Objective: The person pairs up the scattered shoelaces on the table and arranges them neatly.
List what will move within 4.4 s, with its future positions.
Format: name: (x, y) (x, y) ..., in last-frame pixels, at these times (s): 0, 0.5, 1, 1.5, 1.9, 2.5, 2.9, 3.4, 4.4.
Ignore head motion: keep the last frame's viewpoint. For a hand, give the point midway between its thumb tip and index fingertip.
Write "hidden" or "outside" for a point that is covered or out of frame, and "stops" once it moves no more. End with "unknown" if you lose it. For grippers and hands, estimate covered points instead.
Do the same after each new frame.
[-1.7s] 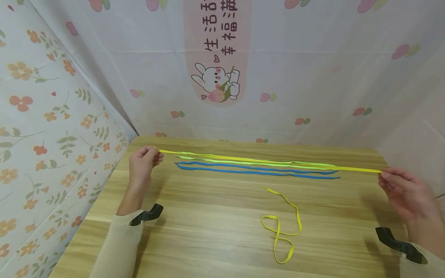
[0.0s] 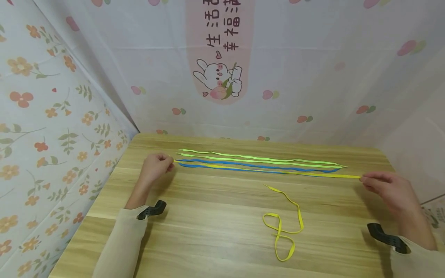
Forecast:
yellow shoelace: (263, 171) (262, 176) (262, 174) (260, 174) (260, 173) (261, 173) (261, 175) (269, 180) (269, 180)
left hand: (173, 162) (178, 166) (177, 169) (178, 171) (178, 171) (179, 170) (179, 170) (183, 169) (257, 189)

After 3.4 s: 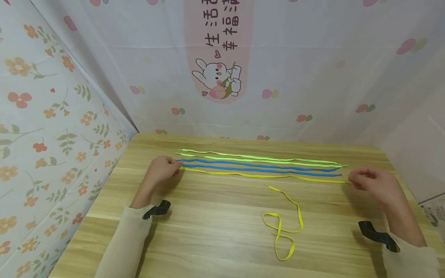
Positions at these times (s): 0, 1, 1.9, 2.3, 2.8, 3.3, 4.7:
yellow shoelace: (281, 229) (281, 229) (282, 231) (280, 231) (284, 229) (278, 220) (268, 177)
left hand: (182, 169) (257, 188) (266, 190) (263, 193) (254, 187) (225, 185) (165, 169)
right hand: (352, 176) (285, 228) (274, 239) (277, 237) (295, 223) (316, 209) (394, 183)

